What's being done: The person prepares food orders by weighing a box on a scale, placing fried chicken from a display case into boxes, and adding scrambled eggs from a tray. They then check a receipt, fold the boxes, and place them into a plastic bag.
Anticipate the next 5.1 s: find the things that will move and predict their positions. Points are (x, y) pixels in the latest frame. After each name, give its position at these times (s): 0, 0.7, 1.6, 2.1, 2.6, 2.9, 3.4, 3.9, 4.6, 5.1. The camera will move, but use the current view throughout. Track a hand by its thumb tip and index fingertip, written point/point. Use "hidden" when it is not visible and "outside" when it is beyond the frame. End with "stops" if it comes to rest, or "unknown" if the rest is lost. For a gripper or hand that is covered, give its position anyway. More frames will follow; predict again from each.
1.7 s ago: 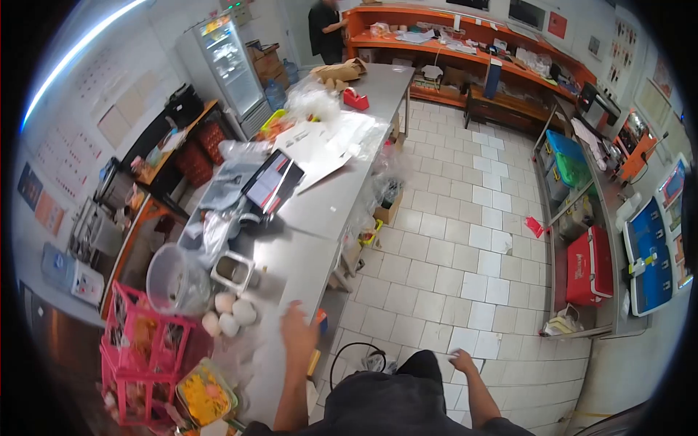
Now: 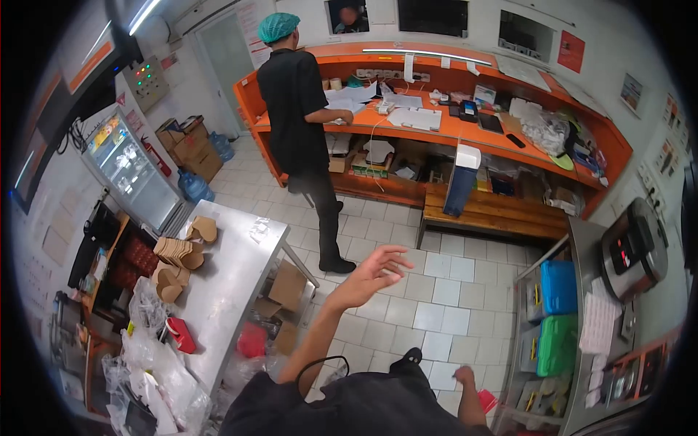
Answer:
left hand: (401, 271)/(407, 252) (342, 93)/(429, 62) (353, 261)/(349, 265) (376, 188)/(371, 189) (401, 281)/(400, 288) (402, 261)/(398, 264) (442, 367)/(442, 367) (455, 418)/(452, 416) outside outside
right hand: (452, 372)/(457, 373) (424, 279)/(423, 272) (423, 222)/(420, 220) (443, 232)/(438, 232) (420, 216)/(416, 215) (424, 219)/(422, 219) (432, 283)/(426, 288) (403, 353)/(405, 356) outside outside

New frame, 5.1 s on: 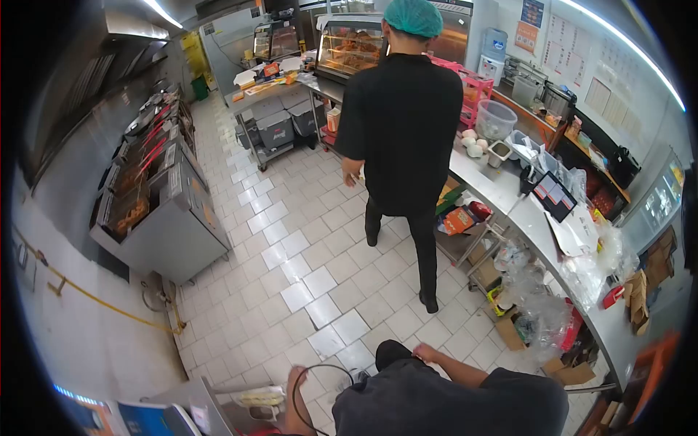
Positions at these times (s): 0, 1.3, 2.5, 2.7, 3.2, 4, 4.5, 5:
left hand: (305, 366)/(305, 366) (290, 193)/(291, 195) (297, 101)/(298, 103) (305, 85)/(306, 86) (301, 76)/(300, 76) (314, 60)/(314, 60) (324, 60)/(327, 59) (316, 58)/(320, 59)
right hand: (413, 353)/(410, 353) (354, 253)/(354, 253) (320, 86)/(317, 84) (323, 83)/(321, 80) (317, 74)/(318, 72) (312, 59)/(314, 59) (319, 63)/(321, 64) (312, 60)/(313, 61)

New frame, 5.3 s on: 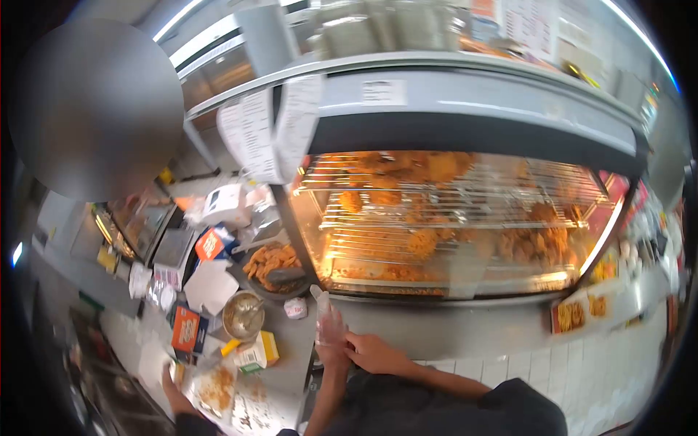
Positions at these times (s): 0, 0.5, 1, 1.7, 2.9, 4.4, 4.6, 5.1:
long paper receipt: (297, 120) (297, 120) (297, 120) (316, 110) (338, 146) stops
left hand: (317, 321)/(322, 305) (269, 351)/(285, 332) (231, 319)/(215, 296) (292, 149)/(282, 139) (347, 336)/(359, 330) (385, 376)/(383, 371) (377, 397)/(374, 394) (421, 388)/(418, 392)
right hand: (345, 348)/(347, 342) (310, 370)/(312, 370) (281, 370)/(283, 367) (329, 85)/(305, 74) (352, 329)/(348, 324) outside outside outside

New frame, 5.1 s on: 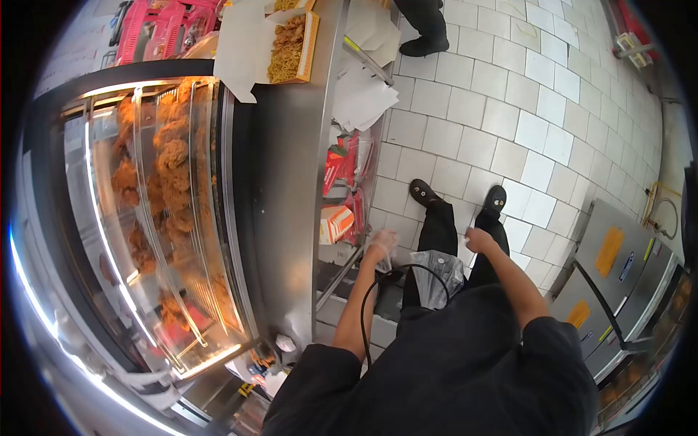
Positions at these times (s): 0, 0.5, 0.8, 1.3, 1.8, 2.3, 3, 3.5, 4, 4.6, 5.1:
red and white takeout box: hidden hidden hidden hidden (372, 49) (409, 54) (351, 171) (262, 258) (269, 187) (272, 170) (273, 214)
red and white takeout box: hidden hidden hidden hidden hidden hidden (312, 218) (242, 314) (281, 309) (301, 245) (274, 285)
left hand: (391, 229)/(396, 232) (355, 80)/(352, 78) (323, 45)/(322, 42) (348, 35)/(342, 30) (348, 32)/(342, 25) (349, 62)/(339, 58) (335, 243)/(306, 206) (258, 330)/(241, 324) (288, 282)/(284, 283) (297, 234)/(285, 231) (296, 289)/(288, 277)
right hand: (468, 239)/(467, 235) (425, 118)/(424, 114) (410, 69)/(409, 64) (359, 37)/(369, 40) (358, 26)/(368, 27) (425, 61)/(426, 62) (331, 239)/(333, 236) (252, 295)/(261, 293) (255, 225)/(256, 213) (269, 241)/(268, 223) (269, 274)/(270, 264)

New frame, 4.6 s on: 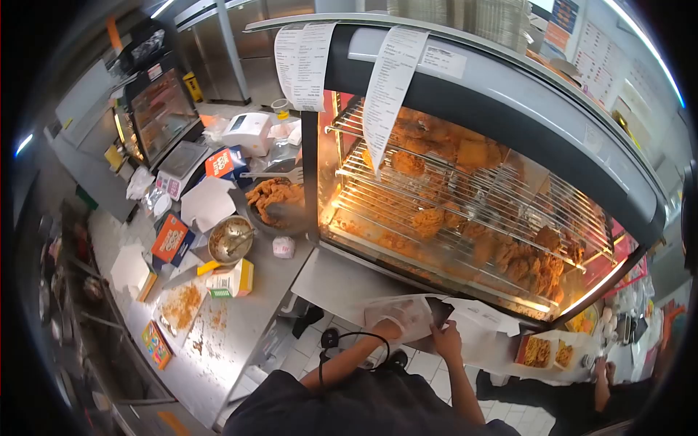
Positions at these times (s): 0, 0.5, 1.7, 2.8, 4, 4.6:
red and white takeout box: (476, 327) (450, 325) (477, 330) stops
red and white takeout box: (399, 316) (383, 296) (383, 298) hidden (406, 306) (413, 306)
left hand: (412, 318)/(415, 305) (384, 328)/(390, 316) (434, 311)/(422, 304) (439, 304)/(433, 297) (444, 323)/(438, 316) (418, 320)/(430, 309)
right hand: (436, 322)/(446, 321) (412, 318)/(417, 317) (598, 335)/(599, 331) (605, 307)/(611, 307) (444, 337)/(452, 326) (441, 322)/(463, 314)

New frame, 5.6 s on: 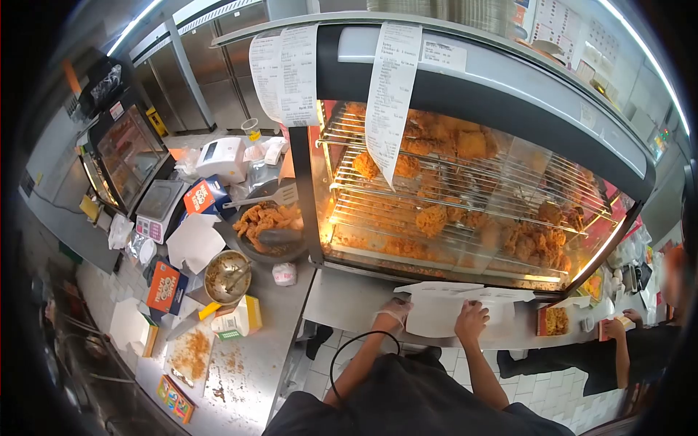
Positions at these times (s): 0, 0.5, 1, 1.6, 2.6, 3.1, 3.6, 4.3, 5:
red and white takeout box: (435, 311) (433, 311) (432, 306) (434, 309) (434, 309) (434, 309) (434, 309) (439, 307) (418, 317)
paper-wrapped rice ball: (619, 275) (619, 275) (619, 275) (619, 275) (618, 274) (628, 268) (622, 272) (416, 307) hidden
left hand: (412, 302)/(406, 304) (411, 304)/(403, 302) (400, 315)/(400, 304) (392, 307)/(379, 303) (472, 283)/(463, 272) (456, 301)/(448, 287) (373, 320)/(381, 309) (403, 312)/(403, 307) (251, 315)/(240, 315)
right hand: (465, 301)/(473, 303) (464, 301)/(473, 303) (460, 309)/(465, 303) (590, 293)/(577, 290) (618, 271)/(621, 271) (626, 266)/(633, 269) (624, 274)/(624, 269) (412, 319)/(427, 310) (387, 343)/(383, 337)

